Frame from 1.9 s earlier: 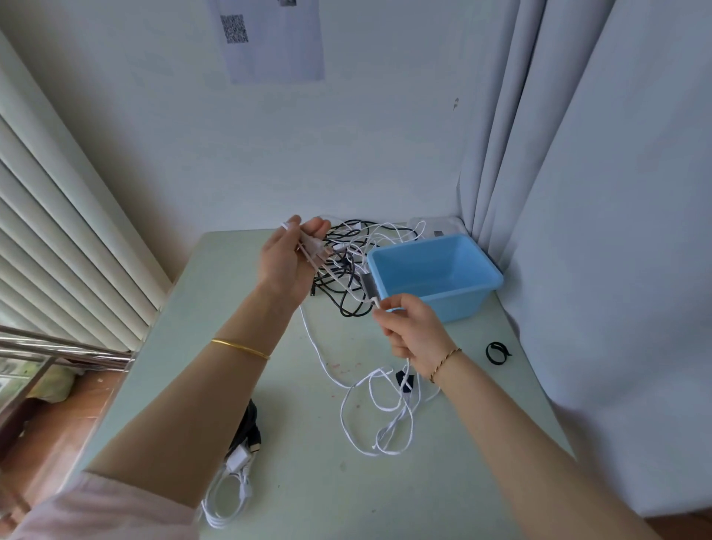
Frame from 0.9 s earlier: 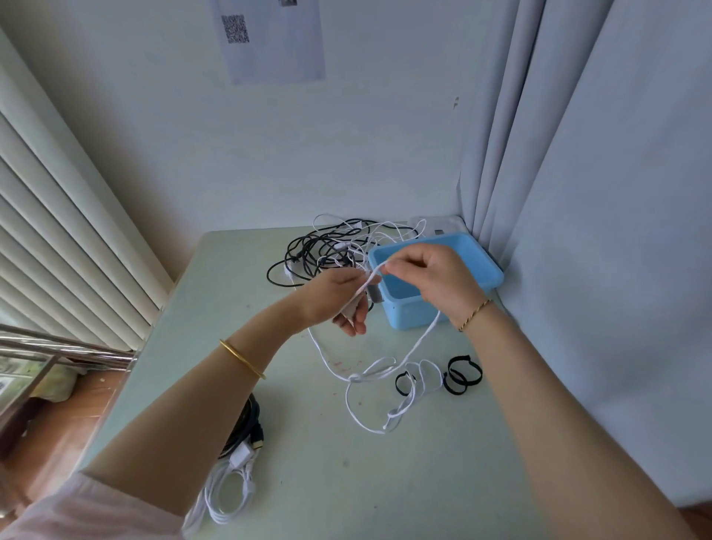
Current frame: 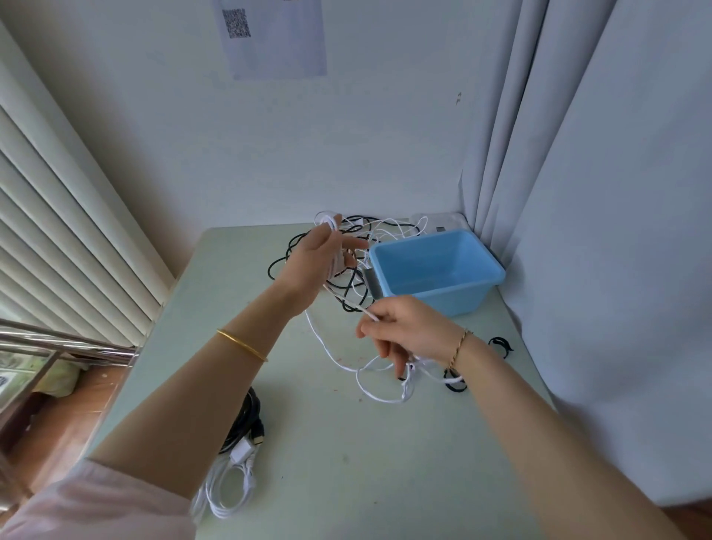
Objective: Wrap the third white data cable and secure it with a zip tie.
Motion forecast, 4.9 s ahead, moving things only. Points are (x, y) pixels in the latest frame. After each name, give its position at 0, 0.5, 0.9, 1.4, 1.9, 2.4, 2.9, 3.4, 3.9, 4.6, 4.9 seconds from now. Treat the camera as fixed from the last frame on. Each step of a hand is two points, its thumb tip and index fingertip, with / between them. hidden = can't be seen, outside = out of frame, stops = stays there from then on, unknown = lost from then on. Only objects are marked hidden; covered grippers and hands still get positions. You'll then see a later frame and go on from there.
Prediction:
white data cable: (333, 245) (366, 294) (344, 247) (352, 247) (367, 258) (340, 241) (374, 293) (352, 301) (330, 293) (306, 284) (312, 279)
small black zip tie loop: (407, 372) (407, 372) (407, 372) (407, 372) (407, 372) (407, 372) (407, 372) (407, 372) (407, 372) (375, 336) (416, 330)
left hand: (338, 231)/(354, 234) (387, 286)/(393, 314) (350, 225)/(376, 242) (354, 226)/(380, 246) (375, 229)/(409, 244) (345, 216)/(357, 216) (377, 267)/(378, 297) (369, 276)/(376, 300) (337, 275)/(346, 295) (314, 262)/(325, 277) (320, 257)/(333, 273)
right hand: (364, 325)/(363, 337) (398, 270)/(400, 272) (397, 298)/(383, 296) (375, 316)/(371, 289) (389, 270)/(384, 280) (359, 328)/(351, 339) (402, 269)/(392, 269) (384, 337)/(394, 359) (403, 360)/(395, 355) (397, 367)/(401, 372) (434, 342)/(442, 347)

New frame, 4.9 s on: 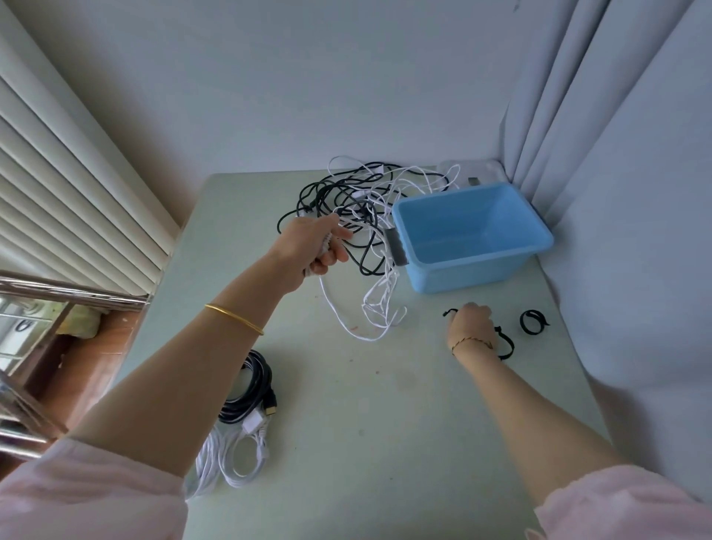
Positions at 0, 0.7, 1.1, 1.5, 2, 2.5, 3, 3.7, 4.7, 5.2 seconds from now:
white data cable: (327, 245) (364, 244) (379, 198) (358, 141) (346, 135) (327, 110) outside (359, 185) (369, 200) (307, 151)
small black zip tie loop: (451, 313) (461, 332) (468, 347) stops
left hand: (337, 218)/(351, 238) (374, 204)/(422, 229) (369, 158)/(387, 158) (367, 121)/(370, 93) (360, 124)/(365, 89) (342, 104)/(366, 81) outside (356, 136)/(391, 134) (392, 145)/(441, 186) (288, 93)/(309, 99)
right hand: (461, 314)/(469, 318) (407, 265)/(389, 277) (412, 309)/(395, 297) (427, 308)/(399, 331) (424, 332)/(419, 352) (446, 377)/(450, 395) (441, 392)/(451, 400) (376, 226)/(360, 245) (405, 255)/(394, 252) (396, 281)/(410, 269)

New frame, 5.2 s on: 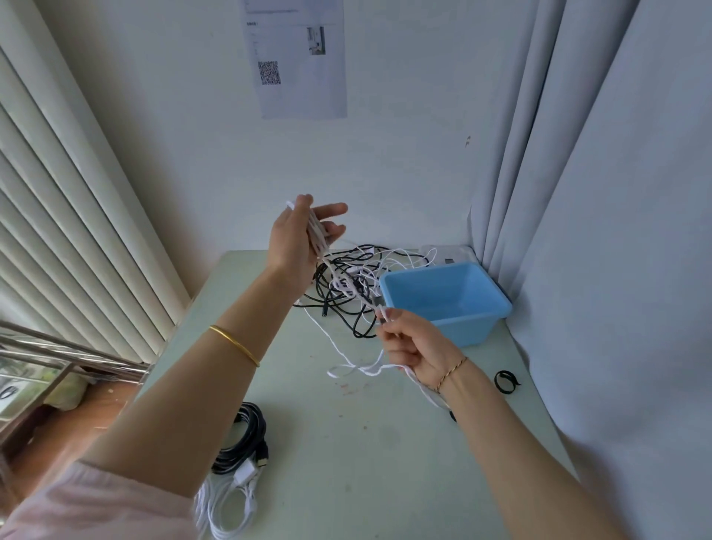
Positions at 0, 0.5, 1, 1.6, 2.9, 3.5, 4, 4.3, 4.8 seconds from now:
white data cable: (315, 232) (263, 211) (358, 296) (343, 287) (343, 306) (351, 238) (341, 231) (336, 218) (364, 243)
left hand: (305, 196)/(318, 200) (280, 215)/(286, 223) (366, 313)/(341, 324) (363, 270)/(374, 315) (371, 283)/(379, 328) (351, 203)/(391, 211) (332, 198)/(366, 198) (325, 186)/(355, 188) (359, 207)/(383, 213)
right hand: (377, 329)/(388, 319) (432, 309)/(442, 320) (460, 260)/(474, 271) (379, 290)/(366, 298) (395, 284)/(395, 290) (376, 288)/(376, 285) (384, 289)/(386, 307) (371, 290)/(375, 296) (372, 317)/(379, 324)

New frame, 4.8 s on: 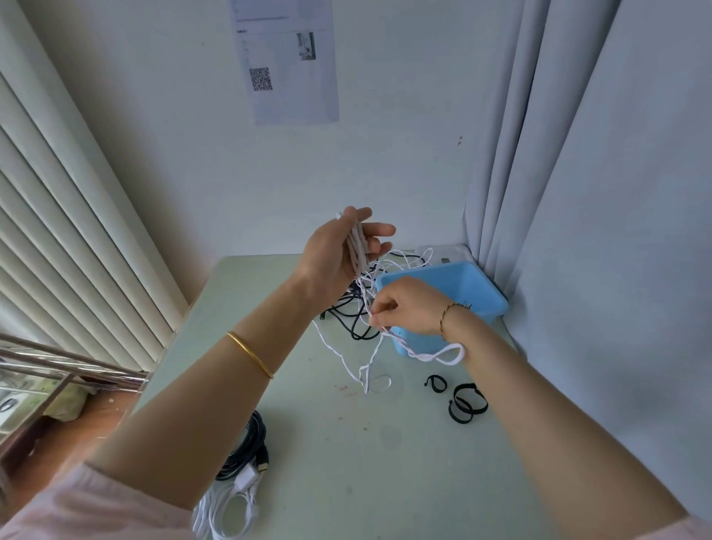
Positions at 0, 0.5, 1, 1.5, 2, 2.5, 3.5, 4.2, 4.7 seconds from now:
white data cable: (357, 245) (364, 246) (344, 236) (346, 260) (314, 244) (352, 265) (347, 259) (352, 267) (356, 294)
left hand: (351, 210)/(375, 215) (369, 219)/(381, 221) (342, 207)/(360, 212) (353, 289)/(341, 279) (310, 234)/(292, 247) (340, 251)/(326, 274) (373, 222)/(380, 245) (366, 249)/(369, 280) (386, 276)/(388, 313)
right hand: (368, 319)/(374, 325) (388, 300)/(399, 312) (363, 314)/(357, 311) (391, 304)/(393, 299) (427, 330)/(428, 344) (385, 285)/(372, 285) (409, 293)/(410, 322) (394, 286)/(400, 302) (402, 287)/(403, 272)

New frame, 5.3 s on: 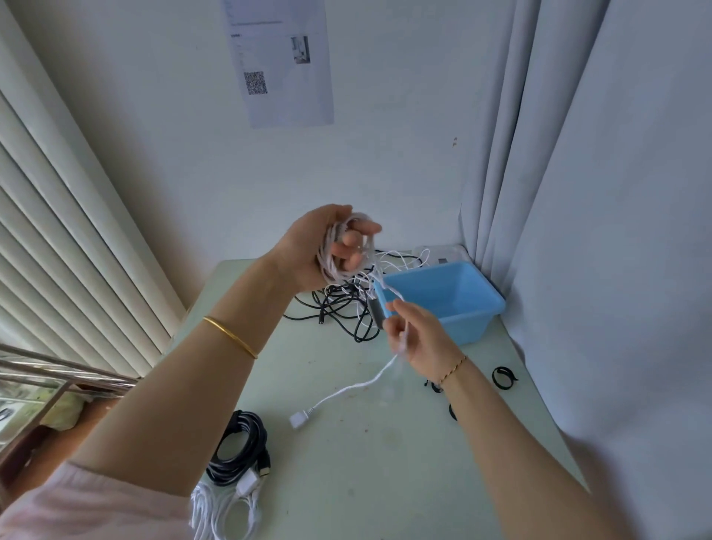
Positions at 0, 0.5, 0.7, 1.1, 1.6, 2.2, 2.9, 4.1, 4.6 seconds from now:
white data cable: (345, 247) (331, 226) (337, 249) (346, 244) (333, 294) (309, 227) (300, 248) (337, 274) (328, 244)
left hand: (357, 213)/(381, 231) (333, 192)/(362, 207) (351, 220)/(374, 240) (345, 208)/(370, 220) (352, 268)/(345, 297) (298, 194)/(325, 194) (312, 244)/(317, 250) (358, 238)/(374, 274) (329, 214)/(343, 225)
right hand: (389, 301)/(390, 312) (397, 380)/(396, 375) (390, 330)/(390, 293) (382, 276)/(367, 286) (385, 273)/(378, 273) (390, 317)/(385, 321) (382, 296)/(409, 315) (374, 276)/(354, 280) (351, 314)/(342, 331)

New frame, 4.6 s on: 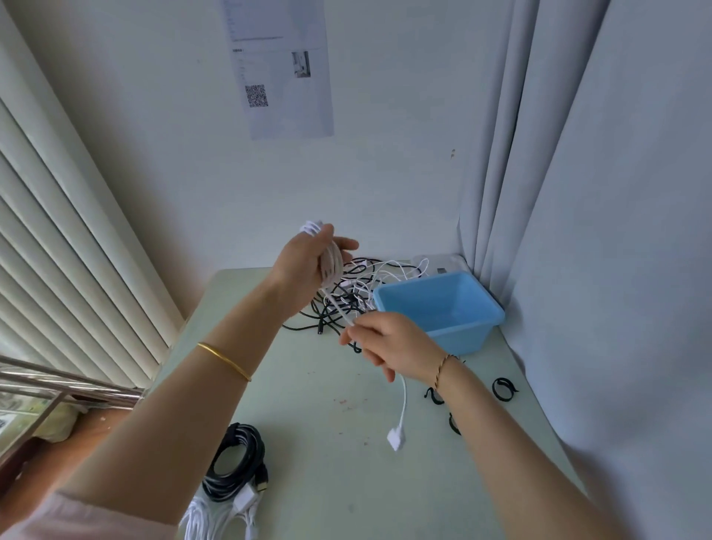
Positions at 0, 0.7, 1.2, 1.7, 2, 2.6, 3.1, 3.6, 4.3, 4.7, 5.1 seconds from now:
white data cable: (328, 256) (352, 276) (349, 303) (358, 322) (363, 321) (375, 311) (385, 310) (374, 319) (384, 335) (375, 295) (376, 291)
left hand: (329, 227)/(343, 237) (352, 235)/(386, 253) (360, 261)/(375, 297) (374, 254)/(402, 337) (397, 275)/(405, 321) (384, 263)/(406, 299) (389, 306)/(389, 292) (382, 317)/(384, 318) (387, 304)/(389, 323) (361, 276)/(365, 298) (359, 276)/(369, 290)
right hand: (351, 327)/(342, 344) (371, 309)/(361, 327) (354, 314)/(362, 305) (358, 285)/(369, 292) (365, 279)/(368, 287) (383, 273)/(389, 281) (397, 275)/(393, 282) (386, 298)/(378, 309) (377, 304)/(384, 306) (384, 302)/(374, 310) (389, 297)/(383, 304)

